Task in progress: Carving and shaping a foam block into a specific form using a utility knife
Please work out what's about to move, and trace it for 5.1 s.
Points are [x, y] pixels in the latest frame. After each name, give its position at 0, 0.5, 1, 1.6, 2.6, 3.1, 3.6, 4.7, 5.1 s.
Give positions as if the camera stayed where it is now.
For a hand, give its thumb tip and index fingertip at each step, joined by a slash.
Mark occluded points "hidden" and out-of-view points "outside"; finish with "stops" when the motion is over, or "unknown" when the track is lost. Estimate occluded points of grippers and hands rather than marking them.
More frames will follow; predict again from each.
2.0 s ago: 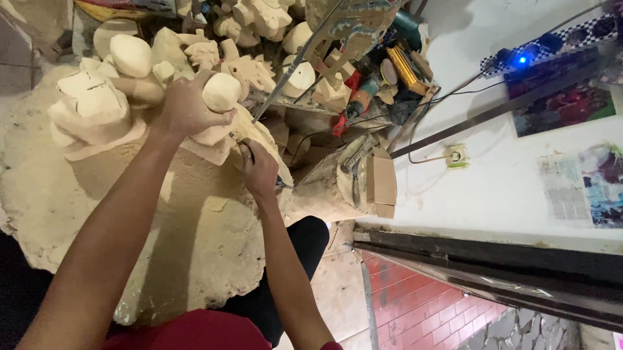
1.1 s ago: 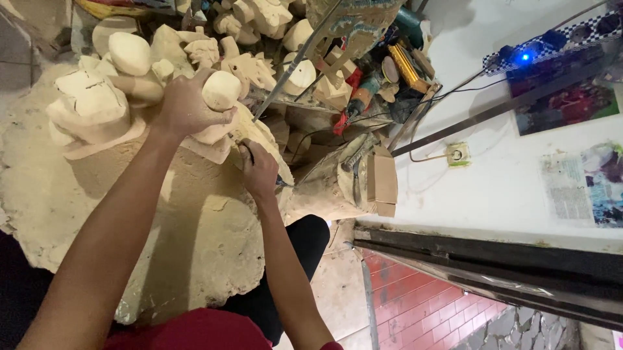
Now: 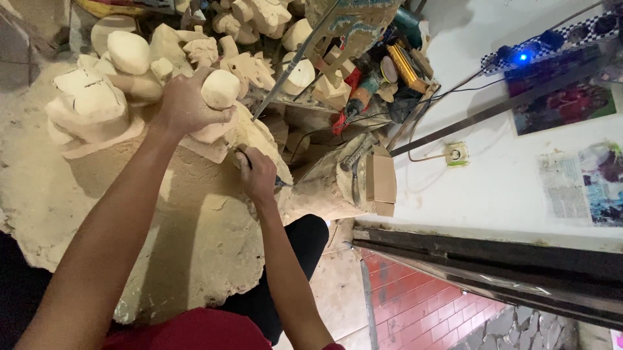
left hand: [237, 113]/[218, 72] [236, 114]/[219, 72] [235, 115]/[217, 73] [234, 115]/[215, 74] [236, 116]/[217, 72] [234, 124]/[213, 81] [233, 96]/[194, 63] [231, 92]/[187, 62] [231, 89]/[183, 63]
right hand: [236, 151]/[239, 147] [239, 145]/[241, 137] [238, 145]/[241, 139] [236, 155]/[238, 150] [233, 153]/[237, 145] [235, 150]/[238, 142] [243, 141]/[248, 137] [244, 143]/[244, 140] [244, 147]/[242, 141]

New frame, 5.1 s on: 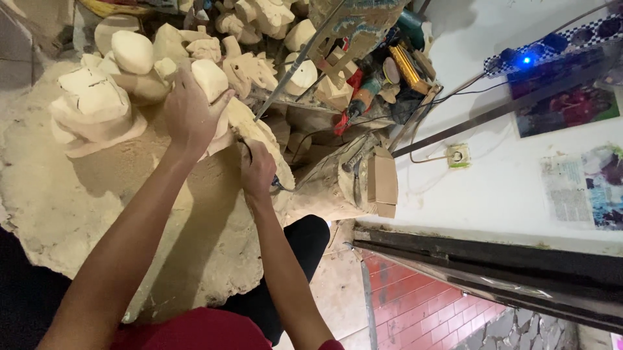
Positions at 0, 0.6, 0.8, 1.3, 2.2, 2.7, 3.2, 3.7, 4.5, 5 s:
left hand: [234, 89]/[187, 63] [236, 91]/[191, 70] [235, 94]/[193, 63] [238, 99]/[196, 66] [235, 93]/[191, 65] [234, 95]/[198, 68] [233, 94]/[197, 66] [232, 95]/[201, 64] [233, 97]/[207, 60] [237, 95]/[209, 59]

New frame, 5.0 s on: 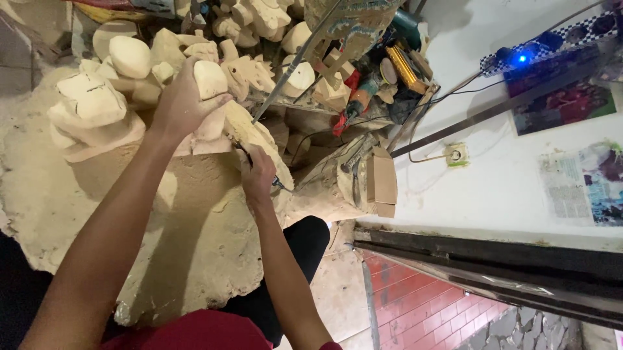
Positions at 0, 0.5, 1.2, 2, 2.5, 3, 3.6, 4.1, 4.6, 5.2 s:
left hand: [234, 98]/[206, 63] [229, 91]/[194, 66] [222, 87]/[189, 55] [222, 86]/[191, 56] [223, 86]/[191, 54] [222, 85]/[191, 56] [222, 82]/[188, 53] [220, 82]/[185, 51] [222, 83]/[191, 56] [220, 84]/[190, 55]

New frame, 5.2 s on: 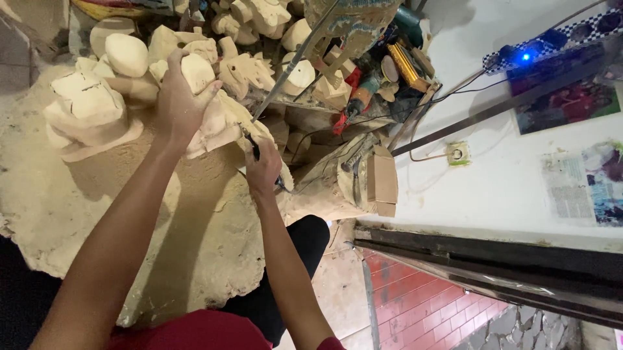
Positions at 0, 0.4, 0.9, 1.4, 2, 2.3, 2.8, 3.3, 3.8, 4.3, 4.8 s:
pale carved figure with rounded head: [201, 102] [203, 102] [203, 103] [203, 102] [200, 101] [204, 106] [207, 115] stops
black corded rotary carving tool: [260, 156] [256, 162] [253, 163] [245, 170] [239, 173] [249, 168] [251, 163] [245, 155] [247, 150] [245, 152] [244, 154]
left hand: [219, 83]/[187, 53] [220, 82]/[188, 52] [221, 83]/[190, 54] [220, 83]/[188, 52] [214, 80]/[183, 51] [212, 95]/[193, 65] [225, 112]/[203, 72] [223, 107]/[198, 65] stops
right hand: [248, 141]/[253, 140] [240, 148]/[246, 145] [236, 151]/[241, 147] [226, 158]/[230, 150] [218, 161]/[221, 154] [232, 157]/[236, 148] [239, 153]/[240, 143] [234, 139]/[238, 141] [240, 136]/[244, 131] [234, 135]/[241, 140] [227, 139]/[234, 139]

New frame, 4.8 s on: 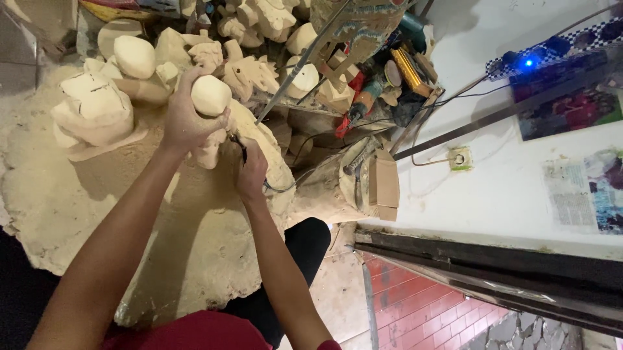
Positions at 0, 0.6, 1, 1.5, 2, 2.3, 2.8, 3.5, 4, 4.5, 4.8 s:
left hand: [230, 112]/[206, 68] [224, 106]/[206, 69] [223, 105]/[204, 70] [224, 111]/[205, 72] [229, 113]/[205, 67] [226, 109]/[203, 65] [226, 110]/[203, 65] [232, 117]/[208, 79] [234, 114]/[217, 75] [220, 116]/[200, 84] [221, 120]/[200, 88]
right hand: [230, 141]/[238, 141] [239, 147]/[236, 140] [239, 148]/[236, 139] [238, 138]/[242, 131] [233, 134]/[240, 138] [237, 145]/[241, 136] [229, 146]/[234, 142] [239, 148]/[240, 147] [240, 147]/[240, 145] [237, 147]/[241, 152] [235, 149]/[240, 161]

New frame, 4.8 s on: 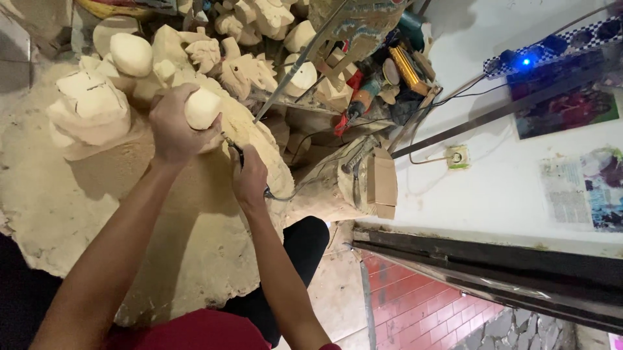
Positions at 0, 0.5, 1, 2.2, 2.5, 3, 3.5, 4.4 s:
black corded rotary carving tool: [244, 161] [244, 163] [247, 164] [243, 165] [238, 169] [259, 155] [261, 147] [241, 161]
right hand: [232, 147]/[238, 160] [229, 151]/[238, 157] [233, 147]/[234, 149] [229, 153]/[233, 161] [232, 171]/[237, 171] [251, 165]/[261, 144] [254, 168]/[273, 131] [235, 159]/[238, 158]

